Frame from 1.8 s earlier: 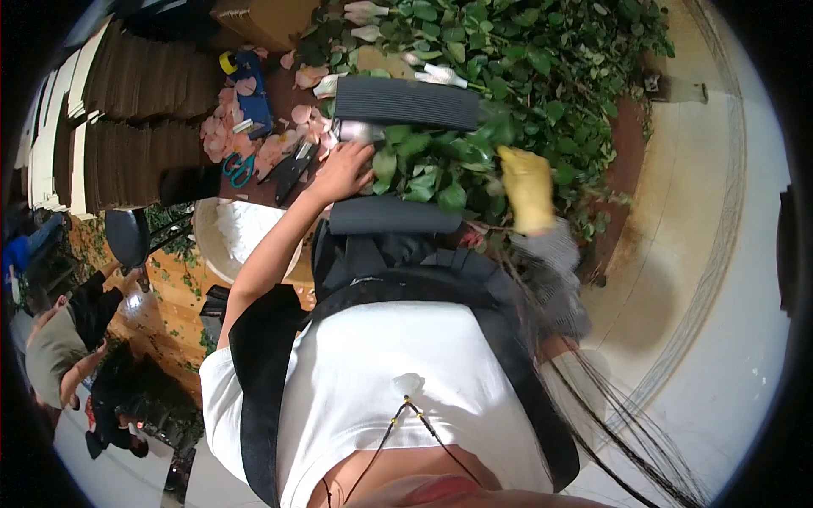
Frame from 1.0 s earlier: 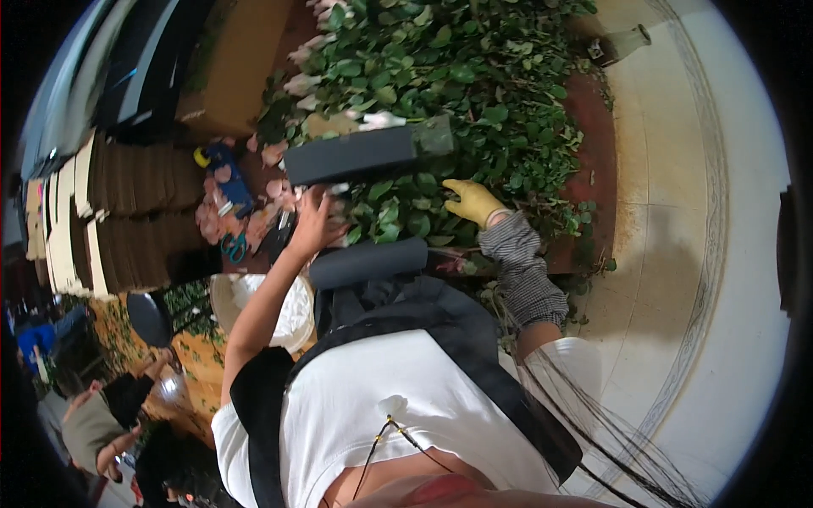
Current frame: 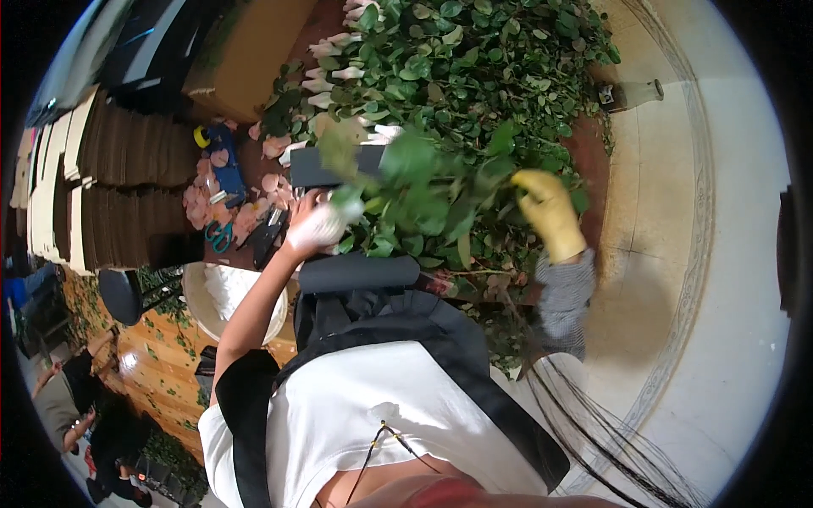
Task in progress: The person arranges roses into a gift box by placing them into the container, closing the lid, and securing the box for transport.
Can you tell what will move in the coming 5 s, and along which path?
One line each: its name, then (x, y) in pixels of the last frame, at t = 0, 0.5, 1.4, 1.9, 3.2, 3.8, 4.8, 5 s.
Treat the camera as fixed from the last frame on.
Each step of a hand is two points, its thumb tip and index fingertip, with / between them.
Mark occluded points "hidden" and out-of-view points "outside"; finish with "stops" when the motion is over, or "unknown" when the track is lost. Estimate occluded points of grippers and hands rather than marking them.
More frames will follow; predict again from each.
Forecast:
pink rose with leafy stem: (432, 193) (400, 213) (374, 194) (374, 194) hidden hidden hidden hidden
white mesh bud sleeves: hidden hidden (333, 248) (344, 242) (340, 229) (339, 215) (290, 224) (324, 238)
left hand: (336, 233)/(330, 208) (335, 232)/(332, 206) (301, 233)/(309, 235) (339, 250)/(328, 248) (328, 234)/(327, 244) (345, 216)/(336, 214) (285, 228)/(280, 229) (334, 210)/(324, 205)
right hand: (521, 195)/(513, 175) (460, 224)/(465, 196) (425, 242)/(407, 218) (366, 247)/(377, 241) (376, 232)/(384, 227) (368, 213)/(388, 214) (364, 218)/(366, 208) (362, 211)/(363, 190)

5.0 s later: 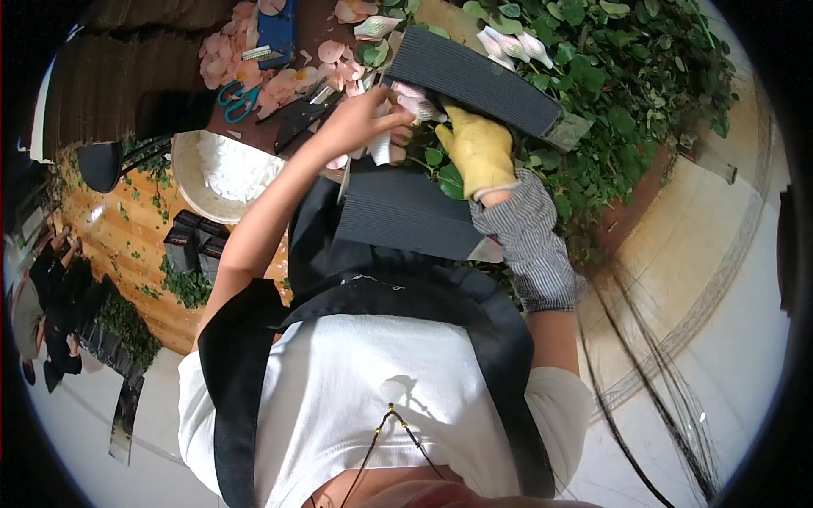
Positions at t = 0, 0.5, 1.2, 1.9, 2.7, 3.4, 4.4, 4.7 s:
white mesh bud sleeves: (381, 142) (354, 118) (399, 100) (313, 147) (396, 133) hidden hidden hidden
left hand: (408, 114)/(393, 102) (348, 91)/(352, 92) (412, 98)/(407, 94) (311, 95)/(327, 92) (414, 88)/(414, 100) (265, 187)/(271, 183) (388, 163)/(390, 142) (390, 158)/(398, 137)
right hand: (435, 127)/(444, 103) (465, 119)/(472, 112) (444, 126)/(459, 103) (443, 118)/(455, 105) (463, 131)/(466, 115) (428, 145)/(431, 130) (428, 143)/(440, 128) (418, 141)/(427, 134)

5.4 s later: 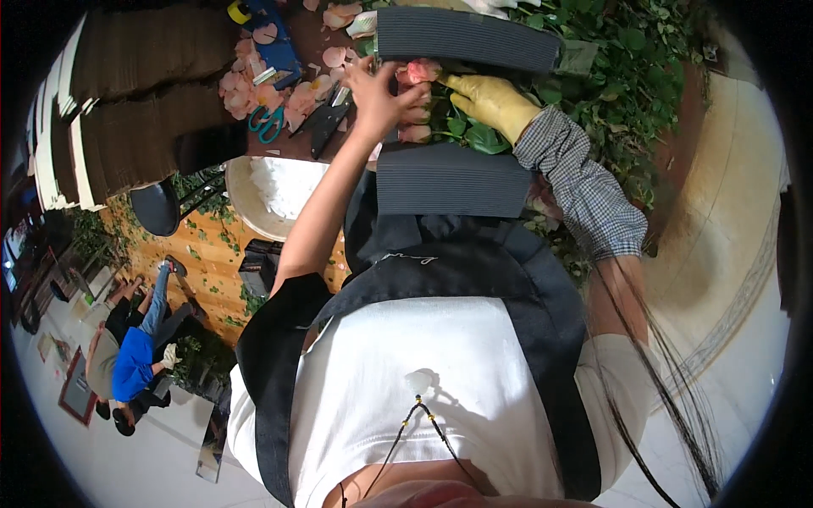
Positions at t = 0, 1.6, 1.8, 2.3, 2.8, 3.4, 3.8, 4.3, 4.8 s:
left hand: (420, 88)/(399, 66) (410, 95)/(394, 73) (369, 86)/(379, 90) (432, 105)/(440, 110) (433, 101)/(436, 110) (436, 89)/(441, 104) (427, 104)/(425, 98) (419, 108)/(399, 105) (368, 124)/(359, 118)
right hand: (450, 99)/(446, 79) (430, 92)/(431, 79) (441, 90)/(439, 77) (448, 67)/(439, 35) unknown

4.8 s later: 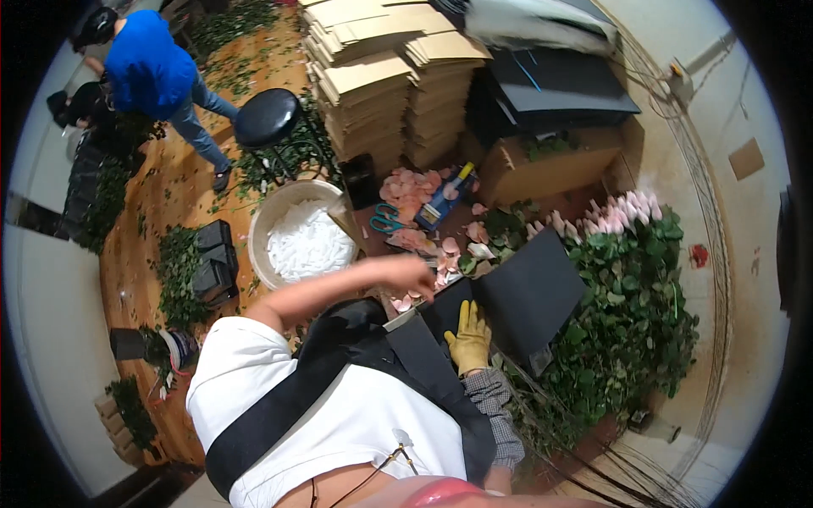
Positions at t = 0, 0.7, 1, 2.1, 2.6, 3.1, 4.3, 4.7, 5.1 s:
small brown cardboard piece: (366, 72) (386, 69) (377, 64) (450, 318) (452, 306) (456, 318) (476, 310) stops
pink rose with leafy stem: hidden hidden hidden hidden hidden (574, 291) (447, 367) (452, 371) (456, 369)
pink rose with leafy stem: hidden hidden hidden hidden hidden hidden hidden (609, 298) (583, 363)
left hand: (430, 293)/(428, 284) (376, 82)/(372, 72) (351, 72)/(355, 68) (447, 311)/(440, 305) (430, 321)/(435, 309) (422, 330)/(431, 316) (421, 328)/(435, 321) (427, 326)/(431, 318) (432, 316)/(429, 312)
right hand: (448, 334)/(469, 301) (448, 335)/(470, 302) (443, 333)/(465, 301) (451, 327)/(462, 306) (422, 362)/(432, 358) (588, 314)/(597, 306) (537, 386)/(549, 373) (616, 328)/(616, 323) (597, 429)/(608, 405)

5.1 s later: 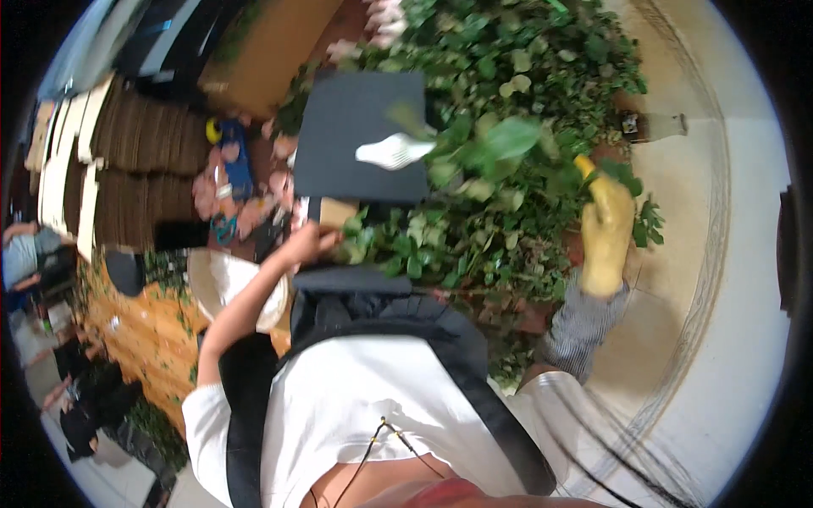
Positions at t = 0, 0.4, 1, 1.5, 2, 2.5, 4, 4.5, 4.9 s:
pink rose with leafy stem: (498, 150) (414, 256) (415, 249) (415, 249) (415, 249) (415, 249) hidden hidden hidden
pink rose with leafy stem: hidden hidden (463, 81) (485, 70) (502, 62) (518, 46) (403, 242) (403, 242) hidden
pink rose with leafy stem: hidden hidden hidden hidden hidden hidden (460, 85) (466, 59) (484, 83)
left hand: (338, 238)/(338, 235) (343, 253)/(347, 227) (334, 246)/(344, 224) (326, 252)/(338, 230) (331, 250)/(346, 228) (344, 241)/(347, 228) (328, 247)/(329, 216) (327, 243)/(332, 212) (339, 238)/(334, 208)
right hand: (591, 203)/(578, 170) (452, 283)/(452, 266) (484, 108)/(489, 88) (546, 96)/(554, 90) (568, 138)/(575, 129) (581, 192)/(592, 168) (477, 117)/(479, 107) (511, 80)/(506, 75) (586, 167)/(587, 148)

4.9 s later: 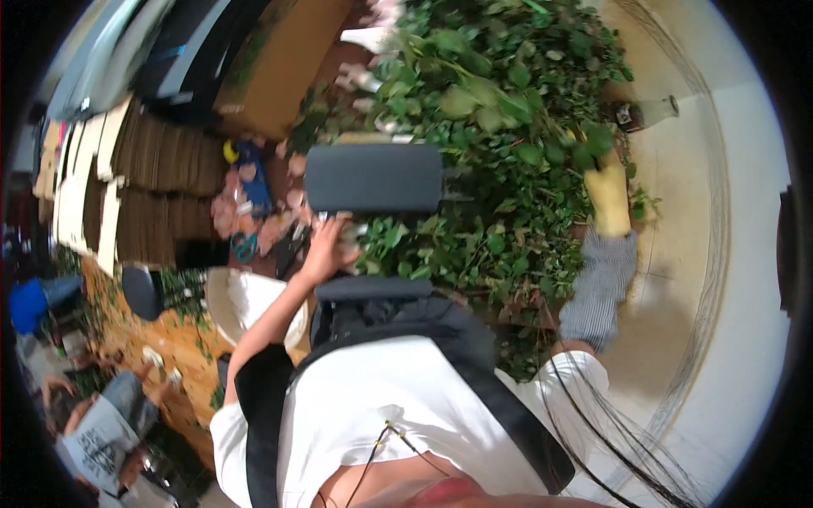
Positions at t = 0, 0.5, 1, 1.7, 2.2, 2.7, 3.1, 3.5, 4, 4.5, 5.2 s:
pink rose with leafy stem: (476, 89) (428, 237) (427, 233) (427, 233) (427, 233) (427, 233) (427, 233) (427, 233) (427, 233) hidden hidden
pink rose with leafy stem: hidden hidden (467, 85) (509, 67) (492, 93) hidden hidden hidden hidden hidden hidden
pink rose with leafy stem: hidden hidden hidden hidden hidden hidden hidden (475, 91) (511, 121) (432, 219) (426, 211)
left hand: (356, 251)/(350, 222) (359, 250)/(358, 222) (342, 257)/(344, 227) (333, 259)/(339, 228) (338, 253)/(344, 224) (348, 252)/(348, 219) (349, 257)/(346, 224) (354, 257)/(347, 227) (362, 252)/(355, 221) (373, 249)/(366, 219) (359, 264)/(347, 261)
right hand: (581, 154)/(578, 137) (507, 240)/(503, 231) (521, 129)/(526, 121) (601, 107)/(596, 90) (566, 180)/(573, 162) (542, 106)/(545, 99) (592, 69)/(598, 65) (516, 114)/(522, 111) (586, 179)/(578, 164) (484, 239)/(482, 231) (384, 268)/(392, 257)

